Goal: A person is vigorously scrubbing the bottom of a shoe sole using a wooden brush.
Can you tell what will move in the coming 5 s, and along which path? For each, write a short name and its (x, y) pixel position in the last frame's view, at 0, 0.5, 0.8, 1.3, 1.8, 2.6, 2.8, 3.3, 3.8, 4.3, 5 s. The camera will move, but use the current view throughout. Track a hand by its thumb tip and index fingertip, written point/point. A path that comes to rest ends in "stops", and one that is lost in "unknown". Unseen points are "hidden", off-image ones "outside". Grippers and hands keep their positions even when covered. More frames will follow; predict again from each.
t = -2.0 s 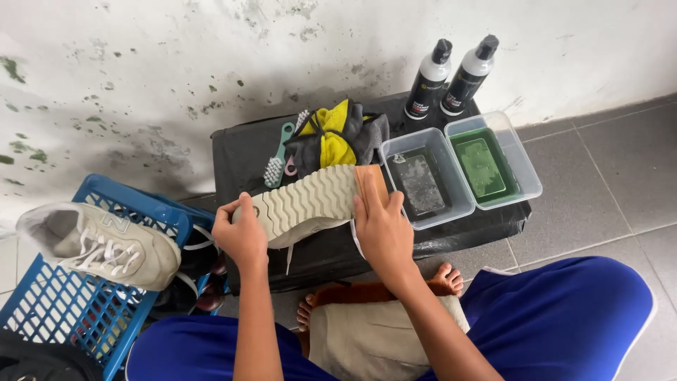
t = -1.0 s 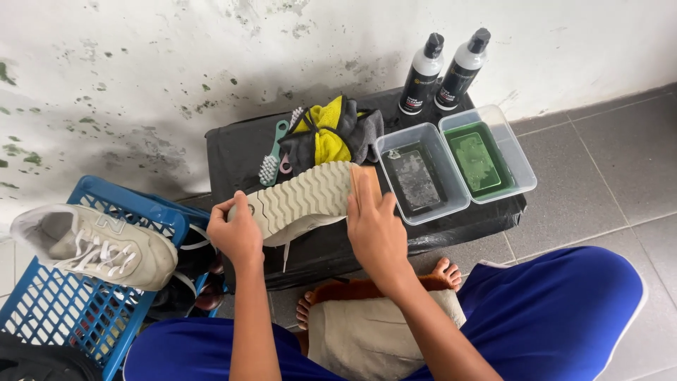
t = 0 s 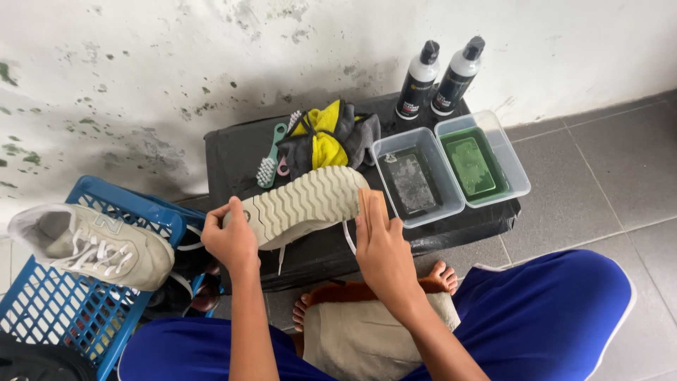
beige sneaker with wavy tread: (299, 206) (296, 209) (296, 208) (297, 207) (298, 205) (291, 213) (292, 215) (289, 221) (303, 221) (320, 242) (321, 239)
wooden scrub brush: (372, 214) (373, 207) (363, 189) (359, 199) (352, 204) (339, 196) (329, 223) (320, 220) (335, 207) (317, 208) (314, 210)
left hand: (232, 201)/(237, 208) (232, 203)/(237, 211) (232, 202)/(236, 209) (230, 202)/(233, 208) (230, 200)/(233, 207) (232, 206)/(236, 213) (232, 208)/(238, 214) (232, 203)/(234, 209) (252, 174)/(273, 180) (239, 177)/(277, 165) (250, 178)/(286, 174)
right hand: (357, 222)/(374, 196) (359, 215)/(377, 191) (346, 190)/(363, 169) (340, 209)/(358, 181) (334, 213)/(349, 183) (326, 207)/(335, 177) (315, 237)/(320, 203) (305, 239)/(313, 205) (324, 223)/(325, 191) (313, 228)/(302, 200) (312, 234)/(302, 203)

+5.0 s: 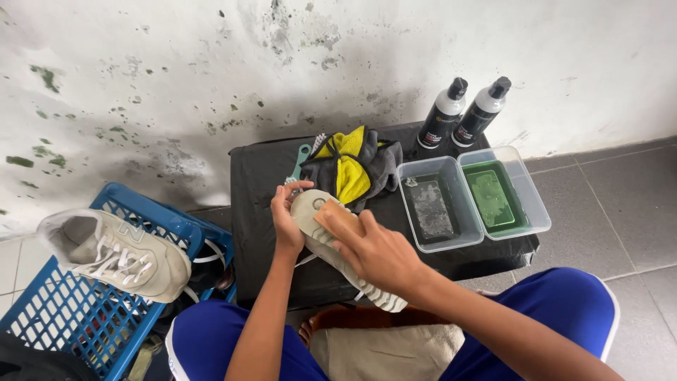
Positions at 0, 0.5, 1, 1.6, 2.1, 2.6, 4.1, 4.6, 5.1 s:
wooden scrub brush: (340, 223) (346, 215) (337, 227) (336, 233) (347, 203) (331, 222) (329, 227) (346, 206) (350, 204)
right hand: (336, 247)/(329, 215) (341, 233)/(336, 207) (336, 248)/(327, 222) (332, 253)/(325, 226) (340, 218)/(336, 195) (327, 244)/(326, 218) (325, 248)/(322, 229) (337, 221)/(334, 200) (344, 222)/(345, 197)

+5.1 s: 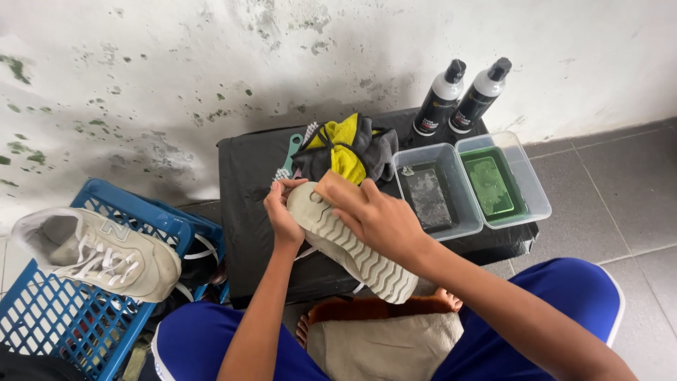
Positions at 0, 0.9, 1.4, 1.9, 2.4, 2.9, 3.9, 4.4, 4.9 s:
wooden scrub brush: (343, 195) (331, 200) (330, 198) (339, 199) (343, 197) (341, 194) (333, 190) (334, 184) (336, 189)
right hand: (338, 213)/(338, 188) (325, 222)/(321, 200) (322, 217)/(321, 200) (333, 221)/(337, 202) (340, 216)/(331, 191) (338, 214)/(332, 189) (330, 210)/(327, 184) (331, 207)/(321, 178) (332, 211)/(329, 185)

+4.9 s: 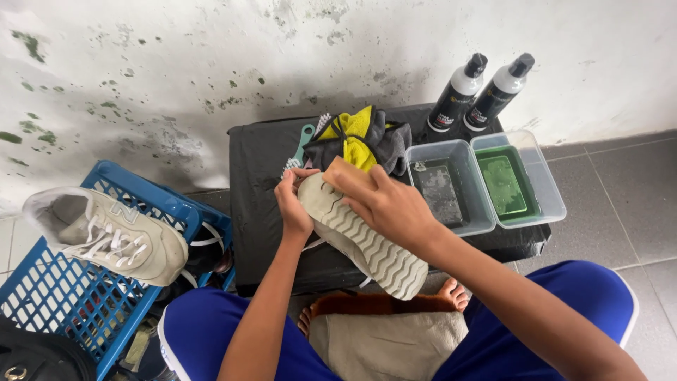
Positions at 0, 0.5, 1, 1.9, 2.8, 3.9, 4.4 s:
wooden scrub brush: (350, 181) (347, 181) (355, 188) (361, 200) (368, 206) (365, 201) (364, 207)
right hand: (345, 203)/(343, 176) (343, 201)/(340, 181) (346, 204)/(343, 183) (354, 221)/(348, 194) (365, 229)/(355, 197) (364, 224)/(355, 199) (363, 231)/(353, 201)

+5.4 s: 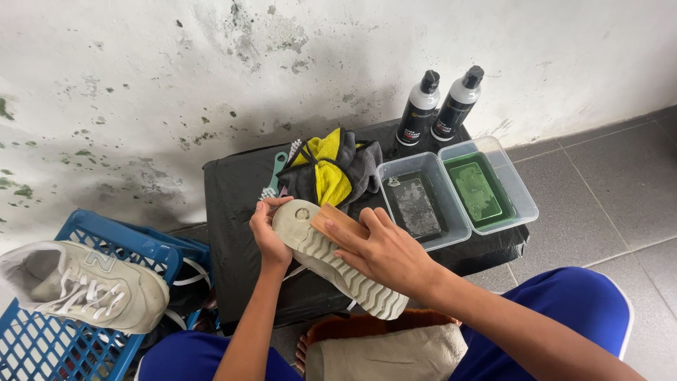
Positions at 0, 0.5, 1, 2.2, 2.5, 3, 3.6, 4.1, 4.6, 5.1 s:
wooden scrub brush: (338, 228) (341, 227) (334, 238) (333, 239) (332, 239) (333, 234) (338, 229) (334, 238) (343, 227) (334, 243)
right hand: (337, 254)/(326, 220) (339, 253)/(330, 220) (335, 264)/(323, 232) (333, 263)/(321, 235) (332, 263)/(322, 237) (333, 260)/(321, 232) (337, 251)/(327, 223) (335, 264)/(323, 236) (342, 250)/(330, 222) (338, 268)/(321, 240)

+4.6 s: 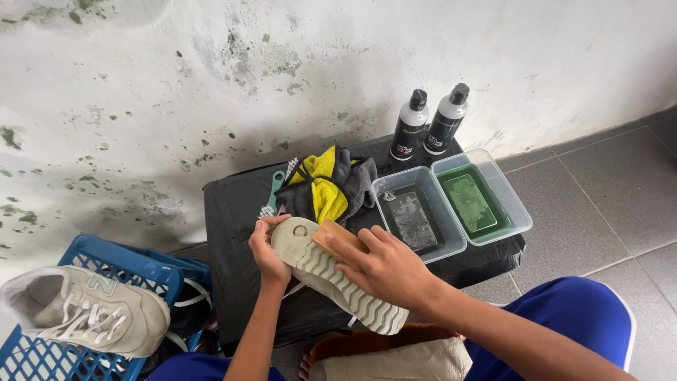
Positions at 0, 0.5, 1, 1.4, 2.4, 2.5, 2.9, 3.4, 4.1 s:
wooden scrub brush: (340, 243) (331, 260) (341, 244) (344, 241) (330, 254) (336, 242) (330, 247) (326, 253) (329, 255)
left hand: (259, 225)/(288, 219) (261, 229)/(288, 221) (261, 230)/(288, 221) (267, 237)/(289, 221) (264, 227)/(288, 218) (263, 225)/(286, 216) stops
right hand: (340, 265)/(327, 238) (336, 284)/(318, 257) (340, 268)/(330, 238) (343, 270)/(331, 241) (328, 278)/(328, 260) (333, 260)/(337, 246) (327, 268)/(330, 251) (327, 275)/(323, 256) (329, 276)/(321, 255)

